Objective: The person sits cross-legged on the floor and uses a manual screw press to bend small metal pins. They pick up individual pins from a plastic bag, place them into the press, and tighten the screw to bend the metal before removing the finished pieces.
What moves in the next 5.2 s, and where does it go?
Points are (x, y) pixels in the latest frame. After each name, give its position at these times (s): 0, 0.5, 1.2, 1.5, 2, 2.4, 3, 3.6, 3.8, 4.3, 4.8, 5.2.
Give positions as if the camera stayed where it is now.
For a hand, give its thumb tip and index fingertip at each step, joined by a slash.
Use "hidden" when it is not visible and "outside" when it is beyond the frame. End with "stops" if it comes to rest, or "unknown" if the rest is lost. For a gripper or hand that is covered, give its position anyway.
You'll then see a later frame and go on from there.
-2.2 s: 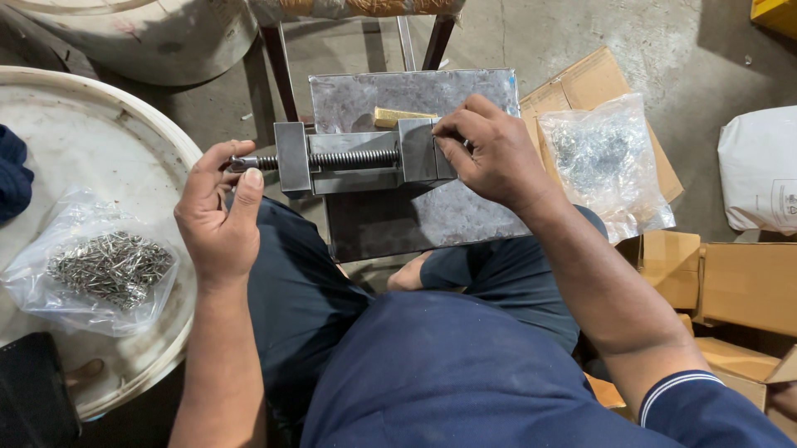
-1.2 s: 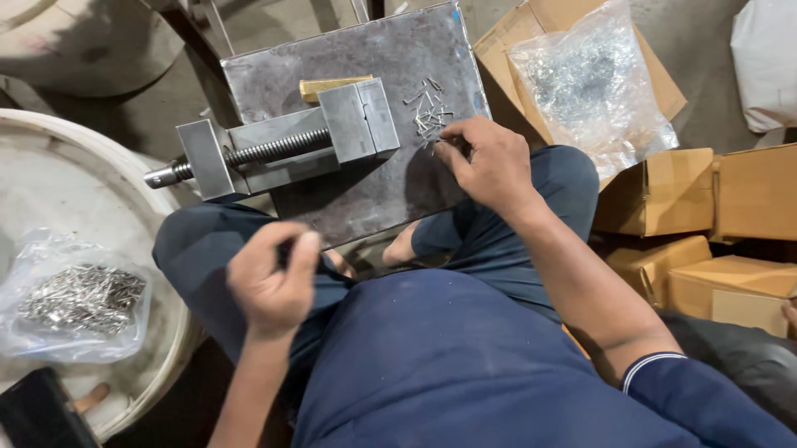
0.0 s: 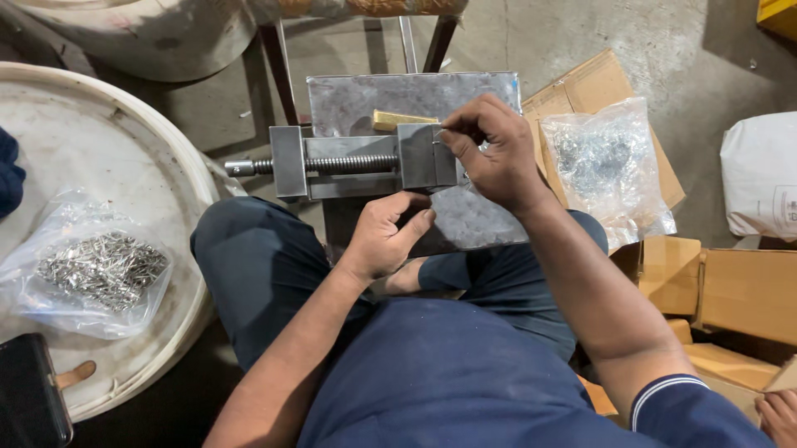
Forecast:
small metal pin: hidden hidden (468, 173) (463, 184) (441, 211) (442, 133) (439, 135) hidden hidden hidden hidden hidden
small metal pin: hidden hidden hidden hidden hidden hidden hidden hidden (484, 168) (470, 195) (444, 208) (451, 137)
right hand: (443, 134)/(450, 127) (458, 140)/(454, 130) (468, 182)/(474, 172) (462, 186)/(468, 181) (450, 211)/(453, 205) (454, 135)/(456, 128) (446, 139)/(446, 132) (499, 171)/(501, 163) (490, 176)/(492, 169) (473, 196)/(473, 194) (447, 214)/(451, 207) (460, 140)/(465, 132)

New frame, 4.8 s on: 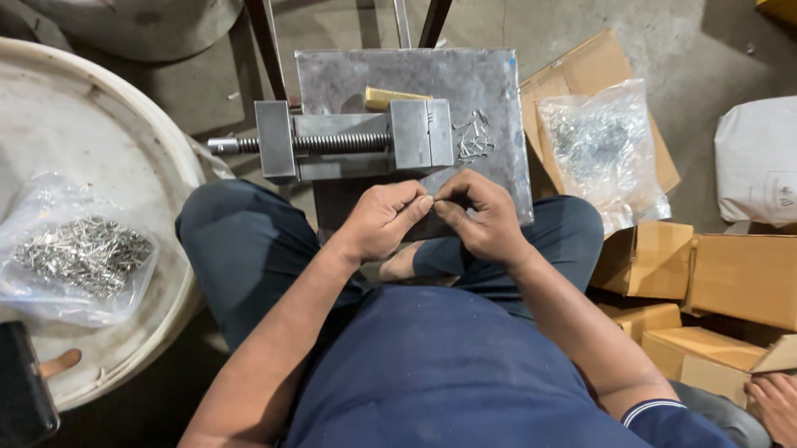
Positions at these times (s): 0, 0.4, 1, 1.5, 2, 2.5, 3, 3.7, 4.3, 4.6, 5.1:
small metal pin: (435, 199) (442, 124) hidden hidden hidden hidden hidden hidden hidden hidden hidden
small metal pin: hidden hidden hidden (469, 157) (467, 170) (435, 192) (432, 198) (447, 170) (430, 120) hidden hidden
left hand: (431, 201)/(426, 208) (434, 205)/(432, 191) (432, 206)/(434, 192) (431, 205)/(427, 195) (429, 207)/(425, 193) (436, 207)/(430, 195) (429, 197)/(425, 204) (426, 201)/(425, 204) (426, 202)/(429, 204) stops
right hand: (438, 205)/(442, 199) (452, 127)/(458, 119) (476, 128)/(477, 119) (471, 167)/(476, 157) (474, 170)/(473, 175) (448, 188)/(446, 193) (434, 208)/(436, 193) (452, 174)/(456, 166) (437, 118)/(437, 111) (456, 128)/(458, 126) (443, 190)/(446, 183)

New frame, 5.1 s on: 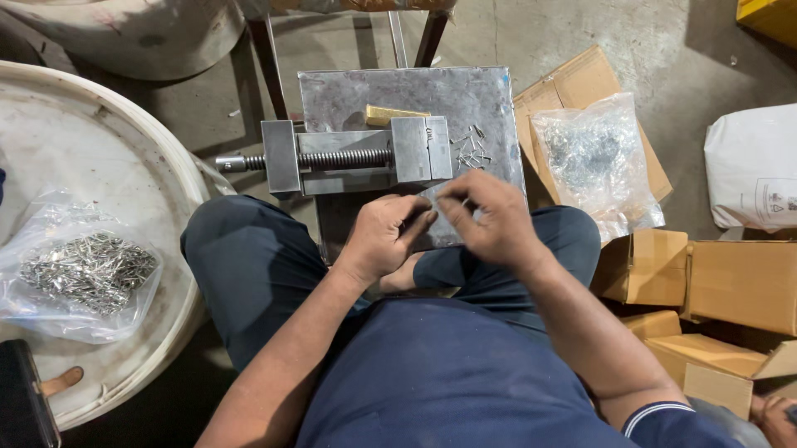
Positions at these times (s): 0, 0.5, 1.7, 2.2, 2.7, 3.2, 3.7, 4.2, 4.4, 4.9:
small metal pin: (436, 203) (433, 132) hidden hidden hidden hidden hidden hidden hidden hidden
small metal pin: hidden hidden (456, 185) (432, 210) (456, 181) (444, 142) hidden hidden hidden hidden
left hand: (432, 217)/(431, 209) (433, 218)/(428, 206) (431, 216)/(425, 204) (431, 220)/(431, 206) (434, 219)/(433, 210) (437, 221)/(433, 213) (433, 220)/(430, 211) (393, 218)/(387, 218) (398, 212)/(390, 214) (416, 218)/(407, 216)
right hand: (444, 199)/(446, 193) (440, 130)/(442, 124) (465, 194)/(465, 183) (448, 206)/(446, 210) (458, 183)/(463, 180) (451, 146)/(457, 138) (510, 130)/(513, 108) (423, 189)/(440, 131) (438, 195)/(448, 141) (469, 187)/(478, 183)

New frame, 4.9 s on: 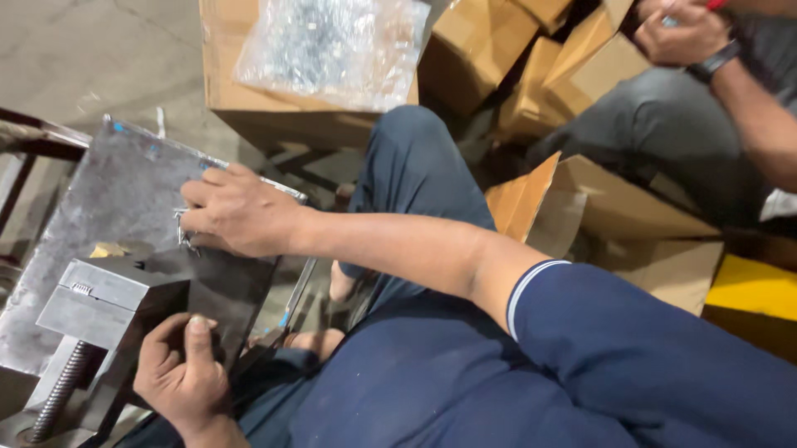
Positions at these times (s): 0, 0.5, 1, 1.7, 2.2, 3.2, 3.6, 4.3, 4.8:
small metal pin: hidden hidden (107, 247) (106, 332) outside outside outside hidden hidden
left hand: (196, 319)/(193, 321) (145, 305)/(128, 300) (140, 316)/(128, 310) (85, 343)/(125, 333) (99, 332)/(125, 320) (101, 337)/(119, 318) (104, 334)/(125, 314) (103, 333)/(118, 313) (110, 326)/(116, 311)
right hand: (194, 246)/(198, 230) (109, 209)/(121, 195) (127, 241)/(109, 237) (114, 332)/(106, 326) outside outside outside outside (150, 232)/(132, 223)

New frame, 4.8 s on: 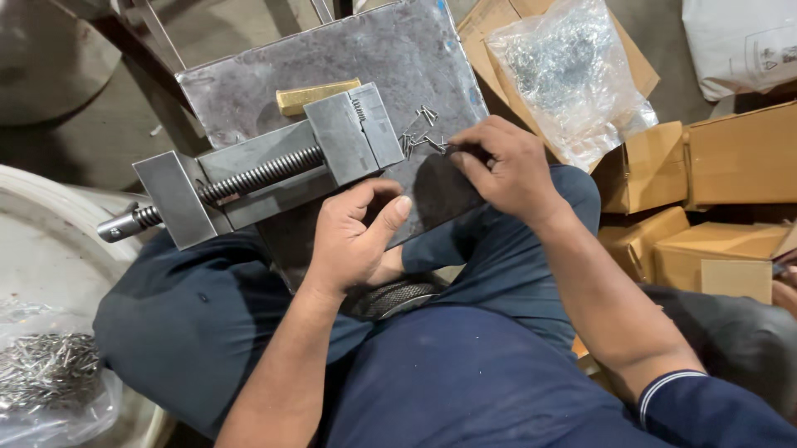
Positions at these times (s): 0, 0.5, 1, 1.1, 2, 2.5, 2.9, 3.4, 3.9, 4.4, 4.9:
small metal pin: (437, 146) (441, 145) (421, 188) (414, 194) (416, 197) (379, 119) (370, 110) hidden hidden hidden hidden
small metal pin: hidden hidden hidden hidden hidden (403, 182) (407, 183) (406, 184) (412, 153) (369, 95) (370, 97)
left hand: (408, 203)/(400, 194) (413, 204)/(407, 196) (420, 200)/(412, 170) (423, 209)/(412, 164) (408, 197)/(408, 210) (405, 189)/(411, 199) (407, 188)/(412, 198) (400, 186)/(403, 189) (408, 195)/(407, 182) (418, 197)/(412, 186) (419, 197)/(412, 187)
right hand: (458, 158)/(457, 143) (445, 153)/(455, 146) (427, 186)/(432, 180) (427, 192)/(432, 183) (426, 203)/(424, 192) (399, 121)/(401, 113) (384, 113)/(382, 104) (421, 168)/(425, 162) (415, 152)/(420, 145) (377, 94)/(376, 81) (387, 103)/(375, 89)

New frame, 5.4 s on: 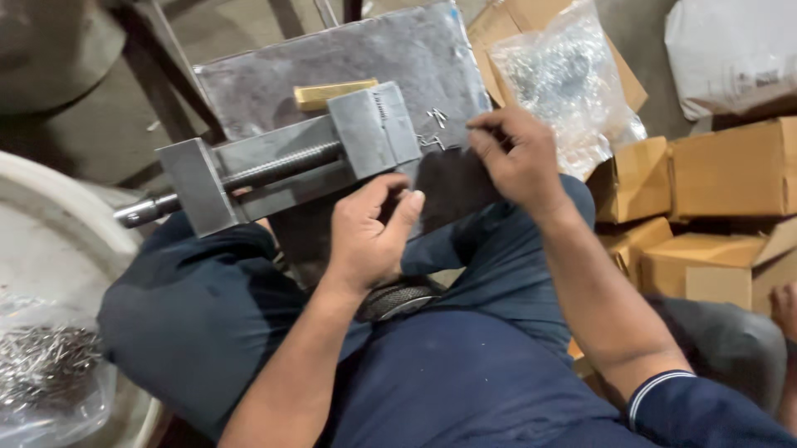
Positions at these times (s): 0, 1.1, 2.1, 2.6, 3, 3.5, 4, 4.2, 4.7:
small metal pin: hidden (425, 197) (390, 127) (391, 124) (391, 122) (387, 124) hidden hidden hidden
left hand: (421, 198)/(411, 186) (420, 200)/(422, 208) (432, 208)/(427, 206) (435, 210)/(429, 205) (435, 211)/(430, 204) (436, 210)/(429, 205) (426, 211)/(418, 204) stops
right hand: (473, 132)/(474, 121) (428, 200)/(430, 191) (404, 129)/(402, 121) (404, 127)/(402, 119) (403, 125)/(403, 116) (406, 135)/(396, 121) (462, 155)/(460, 144) (452, 154)/(450, 141) (446, 157)/(446, 145)

